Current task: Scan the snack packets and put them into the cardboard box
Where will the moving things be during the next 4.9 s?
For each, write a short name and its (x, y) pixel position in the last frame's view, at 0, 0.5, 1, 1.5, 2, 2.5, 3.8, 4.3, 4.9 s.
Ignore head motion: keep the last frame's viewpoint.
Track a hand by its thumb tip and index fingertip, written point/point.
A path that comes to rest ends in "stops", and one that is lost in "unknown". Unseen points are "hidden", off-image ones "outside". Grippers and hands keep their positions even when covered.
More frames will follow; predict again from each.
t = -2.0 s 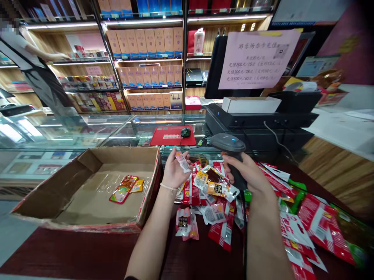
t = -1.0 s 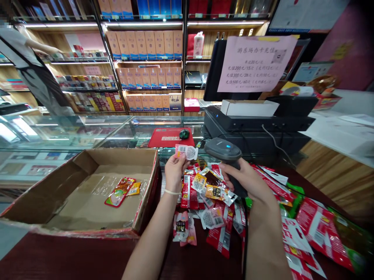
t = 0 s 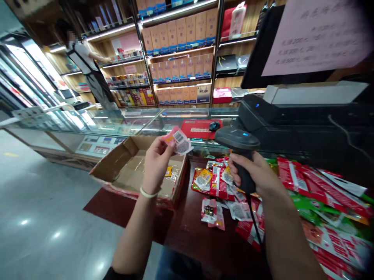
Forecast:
black handheld barcode scanner: (240, 149) (198, 158) (239, 159) (268, 176) (262, 179) (259, 178) (257, 179) (242, 174) (220, 173)
small pink and clear snack packet: (178, 141) (159, 174) (159, 174) (159, 174) (159, 174) (159, 174) (159, 174) (159, 174) hidden
red snack packet with white stripe: (217, 182) (217, 182) (217, 182) (217, 182) (217, 182) (223, 172) (216, 164) (167, 152) (159, 182)
left hand: (175, 144)/(174, 139) (150, 165)/(153, 157) (187, 159)/(190, 153) (223, 182)/(219, 178) (227, 189)/(217, 174) (224, 185)/(215, 172) (210, 171)/(208, 168) (161, 162)/(160, 155) (150, 166)/(151, 161)
right hand: (228, 155)/(232, 158) (191, 164)/(198, 163) (231, 164)/(234, 164) (260, 177)/(262, 183) (254, 181)/(256, 184) (252, 181)/(255, 186) (249, 184)/(255, 190) (233, 180)/(239, 187) (212, 180)/(219, 182)

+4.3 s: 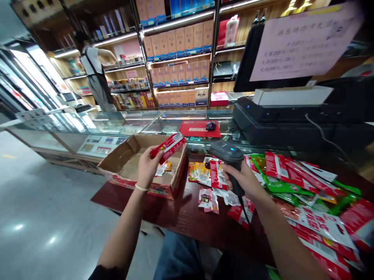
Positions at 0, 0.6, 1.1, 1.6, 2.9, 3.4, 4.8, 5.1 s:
black handheld barcode scanner: (230, 159) (212, 160) (248, 164) (247, 172) (241, 175) (242, 173) (232, 178) (232, 180)
red snack packet with white stripe: (168, 146) (160, 175) stops
small pink snack packet with black label: (205, 198) (205, 198) (205, 198) (204, 197) (198, 171) (200, 171) (197, 166) (197, 167)
left hand: (163, 152)/(162, 148) (153, 157)/(154, 153) (212, 170)/(213, 166) (213, 196)/(214, 188) (199, 168)/(202, 167) (195, 165)/(206, 172) (199, 168)/(197, 164) (198, 168)/(197, 164)
right hand: (222, 164)/(228, 171) (205, 165)/(212, 168) (241, 169)/(243, 171) (241, 176)/(245, 178) (237, 179)/(242, 184) (237, 179)/(241, 183) (228, 186)/(230, 181) (228, 188)/(229, 188)

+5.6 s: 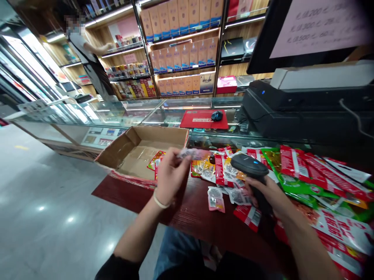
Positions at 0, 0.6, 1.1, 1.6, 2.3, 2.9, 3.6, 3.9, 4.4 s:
black handheld barcode scanner: (252, 172) (225, 165) (257, 182) (264, 188) (263, 177) (263, 164) (246, 173) (255, 172) (226, 158)
small pink snack packet with black label: (192, 155) (148, 170) stops
small pink and clear snack packet: (216, 199) (216, 199) (216, 199) (217, 204) (215, 209) (213, 164) (208, 160) (213, 161) (158, 147)
left hand: (190, 158)/(185, 156) (151, 151)/(152, 144) (216, 181)/(220, 176) (217, 207)/(217, 192) (216, 208)/(217, 200) (216, 160)/(214, 161) (212, 161)/(210, 155) (216, 161)/(216, 155) (158, 150)/(158, 141)
right hand: (244, 177)/(251, 187) (218, 170)/(223, 175) (249, 188)/(255, 195) (258, 193)/(263, 199) (257, 184)/(259, 187) (256, 169)/(258, 172) (239, 181)/(245, 186) (247, 177)/(251, 182) (218, 165)/(224, 175)

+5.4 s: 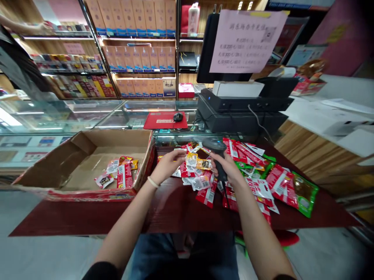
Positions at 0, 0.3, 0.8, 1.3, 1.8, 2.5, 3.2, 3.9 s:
black handheld barcode scanner: (216, 152) (220, 154) (223, 154) (205, 162) (198, 166) (203, 161) (170, 156) (204, 151)
small yellow and clear snack packet: (191, 162) (192, 160) (186, 155) (171, 159) (170, 156) (173, 153) (116, 165) (110, 177)
left hand: (185, 160)/(188, 154) (193, 160)/(190, 154) (185, 156)/(183, 155) (166, 156)/(165, 158) (167, 155)/(167, 152) (171, 153)/(170, 148) (108, 156)/(107, 151) (167, 149)/(168, 145)
right hand: (211, 154)/(214, 159) (217, 155)/(219, 161) (218, 157)/(219, 161) (201, 167)/(204, 167) (194, 172)/(198, 172) (199, 167)/(203, 170) (163, 162)/(171, 166) (199, 154)/(202, 157)

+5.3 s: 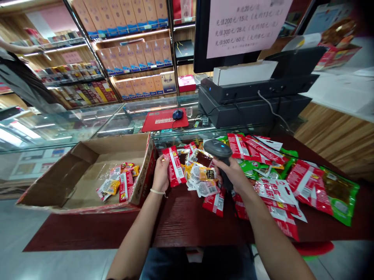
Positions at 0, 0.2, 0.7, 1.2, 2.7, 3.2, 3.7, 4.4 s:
black handheld barcode scanner: (219, 156) (216, 155) (214, 156) (204, 166) (172, 162) (197, 156) (219, 152) (229, 150)
red snack packet with white stripe: (174, 166) (174, 165) (179, 163) (165, 153) (117, 171) stops
small yellow snack packet with black label: (207, 173) (207, 173) (207, 173) (207, 173) (207, 173) (207, 173) (207, 173) (186, 160)
left hand: (169, 157)/(167, 155) (171, 164)/(172, 159) (178, 168)/(176, 158) (167, 160)/(160, 153) (102, 175)/(107, 167) (134, 164)/(140, 155) (197, 173)/(197, 166) (186, 162)/(189, 160)
right hand: (213, 160)/(217, 162) (210, 161)/(214, 163) (207, 163)/(212, 168) (201, 180)/(200, 163) (164, 170)/(173, 174) (190, 162)/(196, 164) (213, 157)/(218, 163) (222, 154)/(224, 158)

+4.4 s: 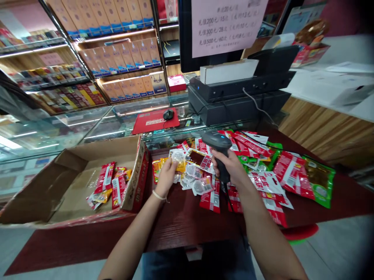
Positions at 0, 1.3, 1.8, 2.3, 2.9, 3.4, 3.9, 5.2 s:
black handheld barcode scanner: (219, 148) (194, 162) (187, 171) (193, 163) (177, 165) (169, 163) (208, 151) (227, 157)
small yellow snack packet with black label: (178, 160) (164, 163) (164, 162) (164, 161) (118, 164) (114, 187) stops
brown snack packet with white top: (199, 159) (199, 159) (199, 159) (199, 159) (199, 159) (199, 159) (199, 159) (179, 148)
left hand: (179, 163)/(181, 160) (160, 163)/(164, 163) (158, 165)/(156, 161) (160, 163)/(159, 161) (103, 166)/(104, 159) (101, 171)/(105, 164) (170, 165)/(171, 158) (179, 151)/(179, 146)
right hand: (212, 152)/(215, 156) (188, 169)/(194, 168) (185, 181)/(186, 173) (189, 172)/(194, 170) (170, 174)/(181, 178) (163, 171)/(172, 174) (202, 158)/(209, 159) (219, 163)/(223, 163)

